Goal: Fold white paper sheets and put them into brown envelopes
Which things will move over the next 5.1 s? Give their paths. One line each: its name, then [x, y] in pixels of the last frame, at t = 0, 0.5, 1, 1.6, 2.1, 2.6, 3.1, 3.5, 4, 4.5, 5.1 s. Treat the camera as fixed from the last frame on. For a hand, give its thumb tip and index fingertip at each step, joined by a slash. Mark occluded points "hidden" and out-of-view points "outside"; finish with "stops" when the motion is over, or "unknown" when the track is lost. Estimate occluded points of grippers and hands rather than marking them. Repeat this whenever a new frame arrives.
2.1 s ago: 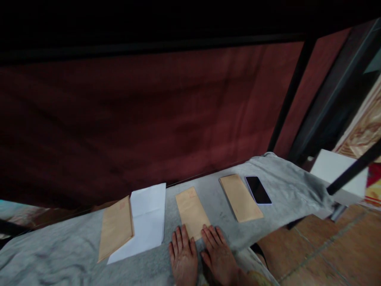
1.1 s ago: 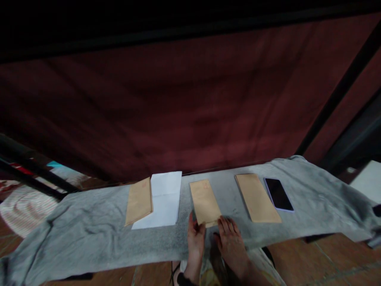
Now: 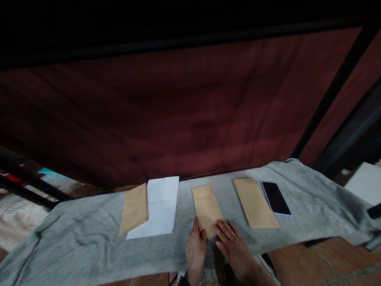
left hand: [202, 231]/[199, 219] [212, 205]/[211, 194] [216, 211]/[217, 198] [216, 258]/[218, 232] [215, 259]/[219, 236] [214, 257]/[219, 236] [214, 235]/[219, 224] [214, 207]/[212, 194] [214, 211]/[211, 196] [207, 237]/[209, 221] [211, 259]/[214, 237]
right hand: [220, 243]/[213, 228] [222, 246]/[213, 229] [222, 245]/[213, 229] [224, 234]/[215, 227] [204, 209]/[201, 198] [212, 208]/[209, 197] [225, 251]/[217, 233] [224, 251]/[216, 233] [225, 248]/[216, 233] [224, 247]/[216, 233] [213, 239]/[212, 221]

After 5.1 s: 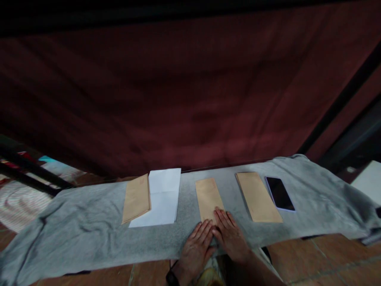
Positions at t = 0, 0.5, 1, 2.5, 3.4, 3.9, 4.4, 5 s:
left hand: [213, 249]/[216, 229] [219, 229]/[218, 212] [224, 225]/[219, 207] [211, 218]/[212, 203] [213, 197]/[213, 187] [207, 210]/[203, 198] stops
right hand: [215, 231]/[214, 213] [226, 230]/[220, 214] [225, 216]/[218, 209] [218, 212]/[215, 201] [217, 215]/[215, 202] [217, 215]/[216, 202] [214, 212]/[211, 200] [219, 224]/[218, 209]

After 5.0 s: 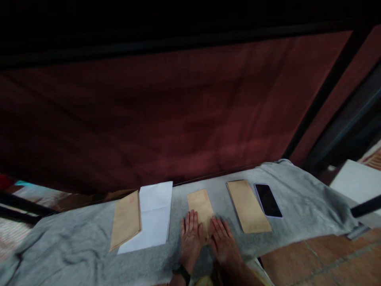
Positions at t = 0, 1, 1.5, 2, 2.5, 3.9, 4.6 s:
left hand: [198, 228]/[196, 213] [209, 216]/[206, 202] [210, 249]/[211, 231] [212, 267]/[212, 240] [211, 264]/[211, 239] [214, 211]/[208, 198] [200, 217]/[194, 206]
right hand: [212, 239]/[210, 224] [211, 249]/[208, 232] [214, 251]/[211, 233] [225, 258]/[218, 240] [214, 260]/[210, 239] [224, 258]/[217, 239] [224, 257]/[217, 239]

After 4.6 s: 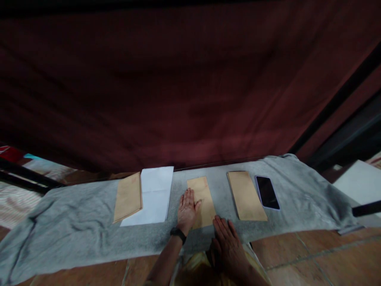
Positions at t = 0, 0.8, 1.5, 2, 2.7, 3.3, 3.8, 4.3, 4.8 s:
left hand: [198, 202]/[193, 191] [200, 215]/[200, 201] [201, 215]/[200, 200] [202, 210]/[202, 198] [203, 204]/[200, 193] [205, 204]/[200, 192] [205, 204]/[200, 192] [198, 216]/[195, 202] [201, 226]/[206, 214]
right hand: [218, 239]/[213, 222] [202, 204]/[199, 196] [206, 205]/[203, 195] [208, 219]/[205, 206] [207, 220]/[205, 207] [214, 225]/[210, 213] [209, 231]/[207, 215] [215, 223]/[214, 211] [215, 214]/[212, 209]

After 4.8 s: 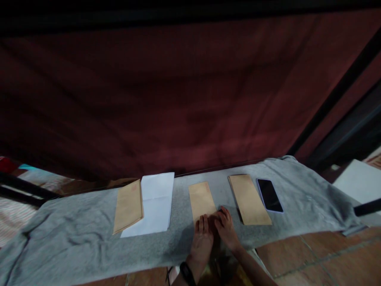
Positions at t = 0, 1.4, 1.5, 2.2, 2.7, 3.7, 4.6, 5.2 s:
left hand: [205, 233]/[210, 220] [210, 233]/[215, 237] [212, 233]/[216, 237] [212, 224]/[213, 210] [213, 199]/[211, 188] [219, 241]/[218, 218] [217, 257]/[216, 229] [211, 253]/[210, 228]
right hand: [218, 220]/[215, 215] [219, 223]/[214, 210] [221, 224]/[216, 211] [220, 243]/[214, 226] [217, 242]/[214, 224] [222, 243]/[215, 229] [224, 245]/[219, 228] [229, 245]/[218, 232]

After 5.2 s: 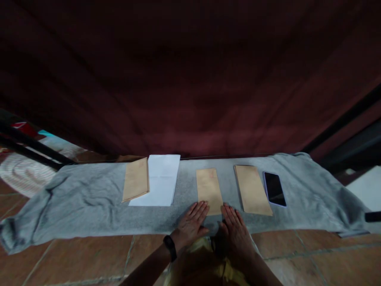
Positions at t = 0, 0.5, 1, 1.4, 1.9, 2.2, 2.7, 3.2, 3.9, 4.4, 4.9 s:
brown envelope: [209, 191] [209, 191] [227, 178] [253, 189] stops
white paper sheet: [160, 180] [160, 180] [160, 180] [160, 180] [160, 180] [159, 182] [177, 188] [203, 190] [206, 188] stops
left hand: [209, 231]/[210, 210] [202, 215]/[201, 201] [224, 213]/[223, 199] [213, 217]/[214, 211] [179, 202]/[177, 192] [170, 204]/[168, 198] [192, 209]/[194, 202] [211, 214]/[208, 200] [199, 205]/[203, 190] [194, 202]/[191, 190] [201, 199]/[201, 185]
right hand: [226, 226]/[218, 214] [220, 225]/[215, 209] [242, 202]/[236, 206] [250, 205]/[251, 211] [251, 207]/[248, 216] [247, 212]/[244, 217] [231, 209]/[227, 213] [223, 202]/[221, 200] [204, 201]/[200, 190] [214, 199]/[218, 187] [210, 198]/[211, 186]

